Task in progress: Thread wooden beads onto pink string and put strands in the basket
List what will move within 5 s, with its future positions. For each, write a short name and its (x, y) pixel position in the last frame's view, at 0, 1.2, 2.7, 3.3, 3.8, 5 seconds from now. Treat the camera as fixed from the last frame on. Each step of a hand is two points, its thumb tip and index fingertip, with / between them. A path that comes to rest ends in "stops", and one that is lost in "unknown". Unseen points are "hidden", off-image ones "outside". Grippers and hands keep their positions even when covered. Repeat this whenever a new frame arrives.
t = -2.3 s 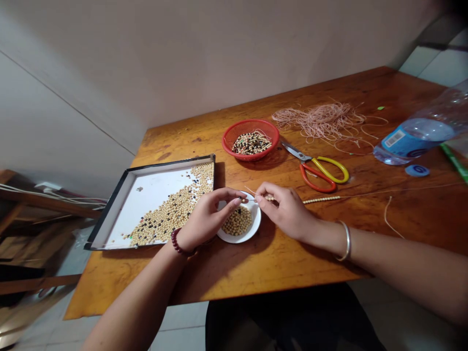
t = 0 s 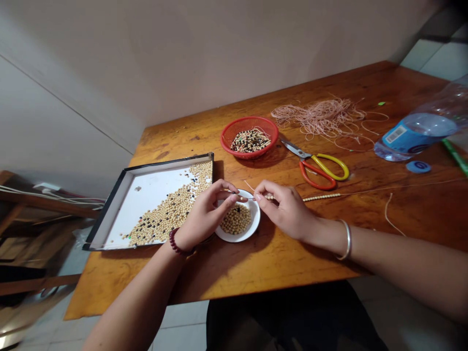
left hand: (240, 198)/(237, 195) (230, 193)/(232, 194) (246, 214)/(245, 214) (243, 204)/(241, 205) (243, 206)/(240, 206) (242, 205)/(240, 192)

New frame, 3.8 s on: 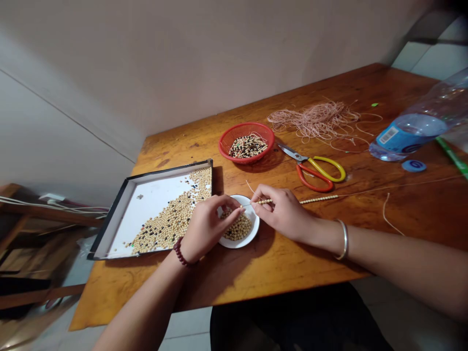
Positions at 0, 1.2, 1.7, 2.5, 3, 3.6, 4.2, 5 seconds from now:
left hand: (242, 211)/(239, 211) (241, 210)/(239, 197) (243, 210)/(243, 211) (244, 210)/(239, 223) (246, 222)/(243, 212) (246, 228)/(247, 222) (243, 213)/(242, 210) (242, 213)/(244, 209)
right hand: (253, 206)/(254, 208) (254, 206)/(255, 209) (249, 215)/(244, 207) (244, 215)/(243, 212) (251, 202)/(248, 203) (251, 202)/(248, 203) (257, 208)/(258, 211) (255, 210)/(252, 210)

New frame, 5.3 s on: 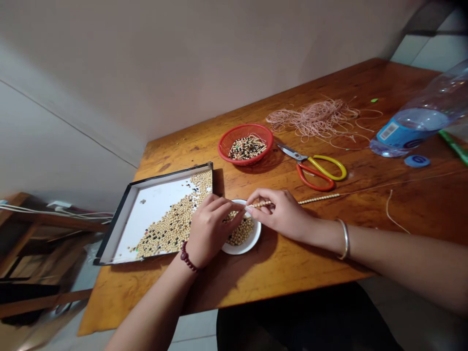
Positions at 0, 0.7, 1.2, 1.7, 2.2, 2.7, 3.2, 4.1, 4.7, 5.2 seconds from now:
pink string with wooden beads: (261, 204) (266, 199) (265, 201) (266, 201) (258, 207) (256, 213) (247, 208) (238, 203) (247, 195) (256, 198)
left hand: (243, 214)/(244, 209) (241, 212)/(237, 206) (242, 213)/(237, 207) (244, 215)/(241, 209) (242, 214)/(241, 210) (247, 221)/(254, 214) (243, 215)/(249, 211) (240, 213)/(243, 209) (239, 209)/(248, 200) (242, 212)/(248, 205)
right hand: (249, 211)/(249, 209) (250, 207)/(254, 205) (250, 208)/(255, 207) (251, 206)/(253, 207) (254, 200)/(256, 197) (250, 196)/(244, 208) (248, 202)/(246, 207) (247, 211)/(244, 217) (262, 183)/(245, 186) (264, 179)/(241, 186)

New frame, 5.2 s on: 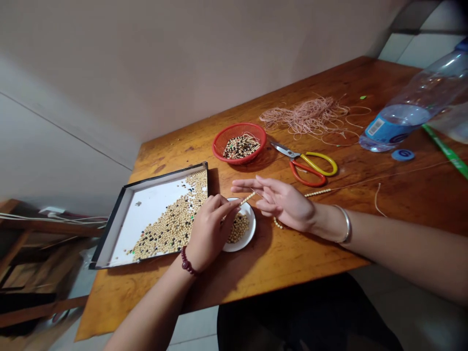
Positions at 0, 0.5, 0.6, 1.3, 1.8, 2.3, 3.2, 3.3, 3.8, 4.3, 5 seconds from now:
pink string with wooden beads: (249, 197) (252, 199) (251, 199) (246, 199) (241, 198) (237, 194) (235, 198) (235, 198) (235, 202) (231, 202) (228, 202)
left hand: (237, 212)/(243, 204) (238, 212)/(243, 202) (237, 212)/(243, 202) (225, 208)/(235, 198) (223, 203)/(227, 193) (214, 195)/(214, 195) (211, 193)/(212, 196) (212, 193)/(212, 195) (212, 193)/(214, 195) (211, 194)/(208, 198) (204, 191)/(201, 196)
right hand: (256, 178)/(234, 185) (256, 180)/(236, 188) (257, 178)/(236, 186) (247, 187)/(252, 193) (243, 195)/(247, 204) (243, 191)/(246, 203) (243, 198)/(247, 210) (243, 198)/(247, 210) (239, 203)/(247, 217) (239, 204)/(237, 214) (248, 193)/(245, 213)

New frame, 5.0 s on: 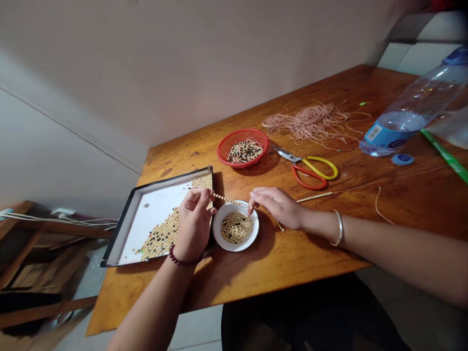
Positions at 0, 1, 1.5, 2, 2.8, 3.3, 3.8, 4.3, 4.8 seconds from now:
pink string with wooden beads: (233, 202) (241, 198) (239, 202) (242, 200) (237, 197) (241, 199) (243, 202) (242, 205) (243, 199)
left hand: (210, 192)/(208, 196) (218, 198)/(219, 200) (218, 199)/(218, 201) (216, 197)/(216, 201) (206, 193)/(205, 199) (210, 194)/(207, 200) (216, 195)/(213, 200) (218, 197)/(215, 201) (215, 195)/(213, 202)
right hand: (251, 194)/(249, 213) (249, 195)/(252, 208) (245, 200)/(247, 214) (249, 202)/(244, 204) (250, 195)/(252, 214) (249, 193)/(250, 214) (248, 193)/(249, 215) (246, 201)/(245, 214) (247, 196)/(254, 212)

